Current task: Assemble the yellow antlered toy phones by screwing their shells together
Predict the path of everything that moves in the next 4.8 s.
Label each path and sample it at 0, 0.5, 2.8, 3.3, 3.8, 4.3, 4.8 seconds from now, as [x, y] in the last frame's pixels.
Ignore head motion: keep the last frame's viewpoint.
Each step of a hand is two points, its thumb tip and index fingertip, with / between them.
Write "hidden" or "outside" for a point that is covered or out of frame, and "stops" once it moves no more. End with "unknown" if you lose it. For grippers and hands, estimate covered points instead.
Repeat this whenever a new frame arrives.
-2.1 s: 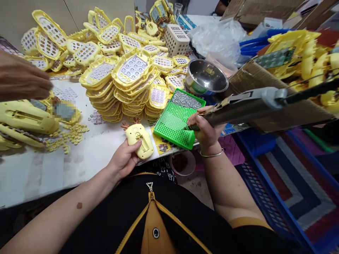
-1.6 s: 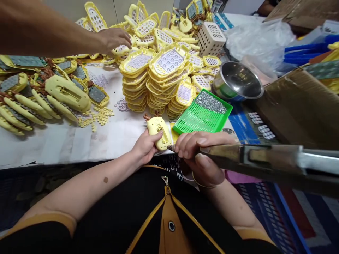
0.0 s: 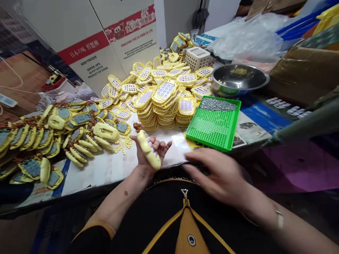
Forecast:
yellow antlered toy phone: [148, 149] [160, 138] [134, 147] [95, 158] hidden hidden hidden
yellow antlered back shell with circuit board: hidden hidden hidden hidden [109, 145] [96, 140] [120, 143]
left hand: [134, 132]/[152, 143] [160, 142]/[158, 136] [139, 134]/[137, 136] [90, 150]/[91, 150] unknown

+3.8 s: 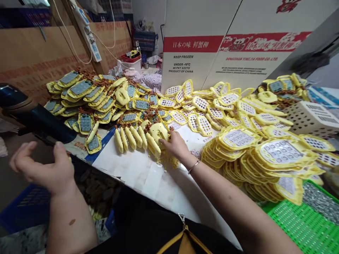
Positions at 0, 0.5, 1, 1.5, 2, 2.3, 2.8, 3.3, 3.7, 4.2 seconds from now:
yellow antlered back shell with circuit board: [154, 144] [168, 147] [190, 169] [199, 173] [213, 206] [218, 220] [234, 232] [217, 205] [230, 206] [242, 209]
yellow front shell with keypad: [281, 152] [281, 152] [285, 148] [281, 162] [229, 202] [235, 221] [248, 238] [244, 216] [233, 209] [241, 210]
right hand: [161, 139]/[165, 137] [175, 160]/[176, 156] [273, 159]/[268, 156] [282, 193]/[278, 188] [243, 249]/[229, 236] outside/[240, 197] outside/[223, 201] [277, 253]/[234, 190] [240, 235]/[222, 182] [244, 238]/[224, 182]

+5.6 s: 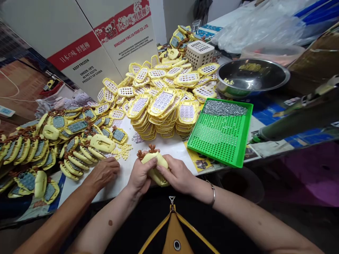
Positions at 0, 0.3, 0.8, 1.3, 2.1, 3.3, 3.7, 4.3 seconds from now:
electric screwdriver: [299, 119] [299, 119] [299, 119] [299, 119] [299, 119] [299, 119] [299, 119] outside
yellow antlered back shell with circuit board: [156, 168] [155, 163] [160, 164] [166, 160] [148, 151] [145, 157] [174, 163] [186, 164]
yellow front shell with keypad: [158, 169] [156, 164] [161, 163] [166, 159] [148, 152] [146, 152] [174, 165] [186, 165]
left hand: [158, 157]/[158, 151] [155, 164]/[152, 155] [156, 164]/[157, 155] [161, 164]/[162, 154] [141, 152]/[146, 147] [129, 149]/[141, 144] [173, 155]/[175, 152] [192, 157]/[188, 151]
right hand: [156, 166]/[157, 166] [161, 167]/[155, 160] [164, 167]/[160, 156] [169, 163]/[168, 157] [159, 162]/[162, 144] [144, 173]/[153, 172] [307, 165]/[327, 157] [275, 124]/[279, 113]

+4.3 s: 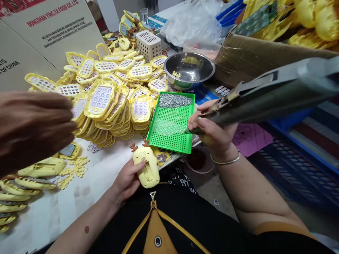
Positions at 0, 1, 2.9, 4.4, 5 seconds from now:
electric screwdriver: [265, 97] [223, 102] [173, 149] [181, 138] [137, 170]
yellow antlered back shell with circuit board: [146, 167] [144, 171] [143, 174] [144, 178] [143, 181]
yellow front shell with keypad: [146, 168] [144, 173] [143, 176] [144, 179] [143, 182]
left hand: [148, 160]/[149, 152] [145, 164]/[148, 157] [148, 166]/[150, 156] [148, 172]/[150, 163] [149, 175]/[149, 166]
right hand: [198, 119]/[200, 108] [179, 121]/[182, 113] [132, 174]/[144, 161] [174, 138]/[177, 132] [126, 182]/[124, 173]

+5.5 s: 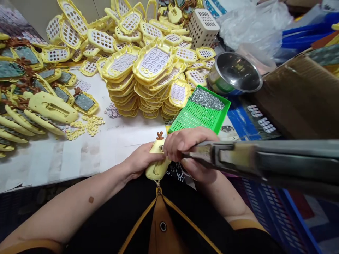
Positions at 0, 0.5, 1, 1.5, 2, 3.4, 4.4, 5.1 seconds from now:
electric screwdriver: [260, 159] [296, 126] [287, 118] [272, 173] [264, 168] [293, 122] [265, 176] [286, 158]
yellow antlered back shell with circuit board: [158, 160] [157, 146] [156, 142] [155, 141] [156, 141] [156, 140] [155, 142] [155, 143]
yellow front shell with keypad: [158, 162] [157, 147] [156, 143] [155, 142] [156, 142] [156, 141] [156, 144] [155, 145]
left hand: [170, 156]/[168, 150] [163, 140]/[160, 129] [160, 138]/[155, 127] [159, 136]/[153, 126] [159, 137]/[154, 130] [159, 137]/[155, 128] [159, 138]/[153, 131] [156, 135]/[154, 130]
right hand: [180, 164]/[180, 152] [241, 117]/[240, 115] [228, 115]/[227, 112] [228, 177]/[231, 165] [188, 167]/[192, 162] [224, 122]/[225, 117] [173, 187]/[172, 184] [211, 198]/[229, 173]

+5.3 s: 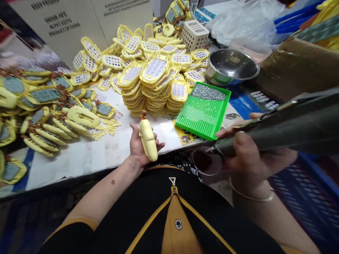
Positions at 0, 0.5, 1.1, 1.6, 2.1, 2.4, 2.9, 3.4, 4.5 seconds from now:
electric screwdriver: [281, 131] [286, 98] stops
yellow antlered back shell with circuit board: [148, 140] [149, 139] [159, 131] [149, 132] [149, 141] [150, 141] [149, 141] outside hidden
yellow front shell with keypad: [150, 140] [149, 140] [159, 130] [149, 131] [149, 141] [150, 141] [149, 141] outside hidden
left hand: [131, 121]/[151, 129] [142, 134]/[145, 127] [155, 141]/[155, 128] [144, 139]/[146, 129] [145, 145]/[150, 135] [144, 145]/[151, 136] [146, 146]/[149, 133] [2, 180]/outside [45, 129]/[84, 111]
right hand: [231, 131]/[235, 123] [148, 151]/[148, 139] [162, 132]/[153, 130] [165, 134]/[168, 127] [148, 141]/[150, 136] [148, 141]/[150, 138] [150, 143]/[149, 135] [112, 135]/[112, 132] [115, 110]/[115, 100]

